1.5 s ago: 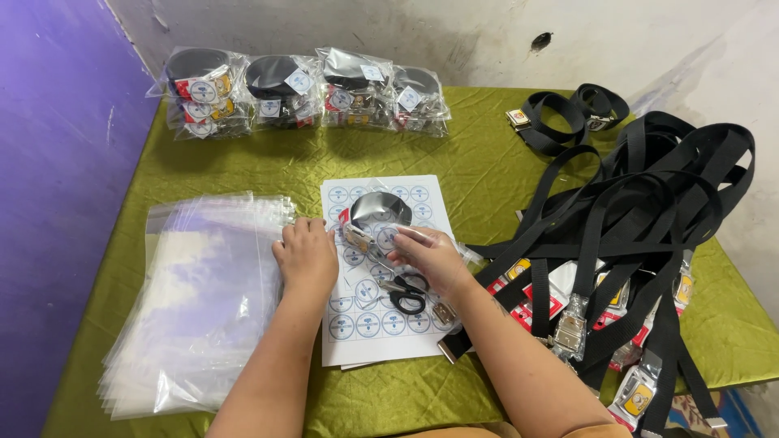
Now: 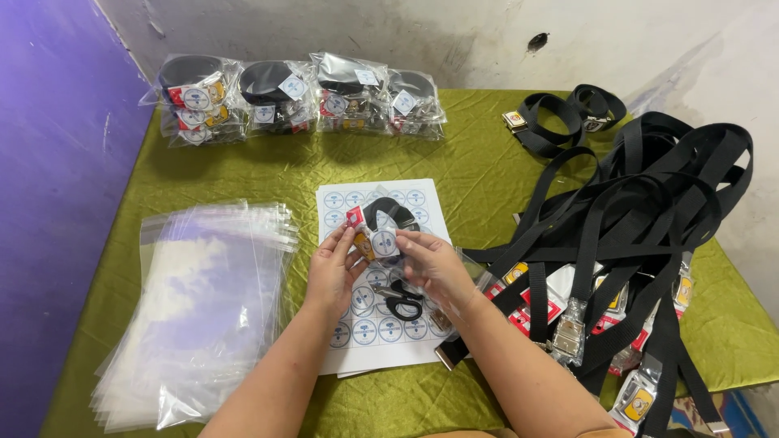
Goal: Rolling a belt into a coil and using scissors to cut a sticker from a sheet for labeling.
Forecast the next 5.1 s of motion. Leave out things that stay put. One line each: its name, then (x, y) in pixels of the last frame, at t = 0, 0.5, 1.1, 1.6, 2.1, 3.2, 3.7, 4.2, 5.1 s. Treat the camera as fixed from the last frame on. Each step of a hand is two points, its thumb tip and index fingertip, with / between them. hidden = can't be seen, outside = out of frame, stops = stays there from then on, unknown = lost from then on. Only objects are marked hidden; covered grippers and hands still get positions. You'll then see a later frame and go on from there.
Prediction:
coiled black belt with buckle: (383, 226) (389, 224) (393, 224) (392, 225) (394, 224) (396, 228) (341, 207) (372, 206) (387, 240)
clear plastic bag: (409, 253) (413, 253) (415, 255) (416, 257) (417, 257) (416, 255) (379, 221) (404, 225) (403, 205)
left hand: (354, 227)/(353, 223) (363, 230)/(358, 219) (373, 235)/(361, 217) (381, 240)/(361, 218) (386, 241)/(364, 216) (363, 232)/(365, 229) (320, 219)/(316, 226) (355, 231)/(345, 220) (358, 217)/(359, 212)
right hand: (398, 242)/(394, 234) (396, 247)/(385, 225) (403, 245)/(391, 218) (407, 251)/(398, 214) (404, 246)/(395, 212) (399, 258)/(390, 211) (423, 242)/(407, 219) (389, 244)/(388, 239) (414, 240)/(414, 205)

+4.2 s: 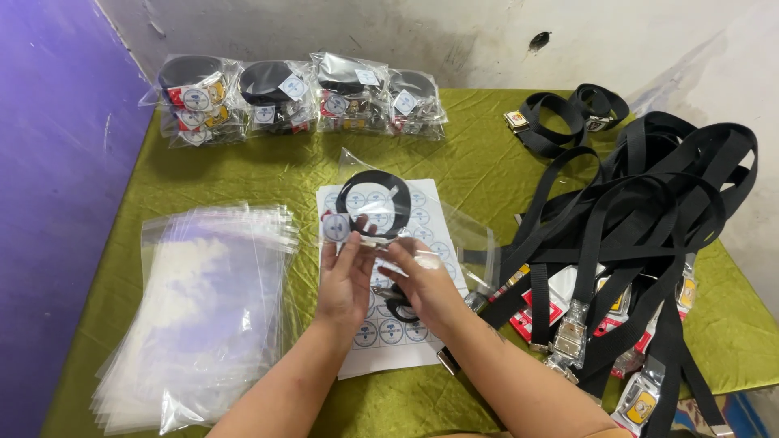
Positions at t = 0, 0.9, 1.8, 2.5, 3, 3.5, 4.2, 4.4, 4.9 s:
coiled black belt with buckle: (371, 207) (387, 241) (386, 241) (386, 246) (389, 251) (389, 251) (399, 218) stops
clear plastic bag: (404, 226) (403, 205) (393, 210) (393, 206) (389, 226) (389, 248) (399, 212) stops
left hand: (354, 232)/(345, 221) (357, 218)/(359, 212) (346, 216)/(347, 217) (338, 215)/(342, 225) (338, 226)/(336, 241) (343, 232)/(341, 246) (348, 221)/(372, 214) (366, 227)/(372, 212) (362, 221)/(378, 227)
right hand: (389, 245)/(388, 240) (414, 241)/(414, 206) (436, 210)/(430, 211) (438, 213)/(437, 209) (443, 229)/(424, 218) (427, 233)/(429, 247) (438, 220)/(430, 229) (434, 215)/(420, 227) (430, 219)/(425, 218)

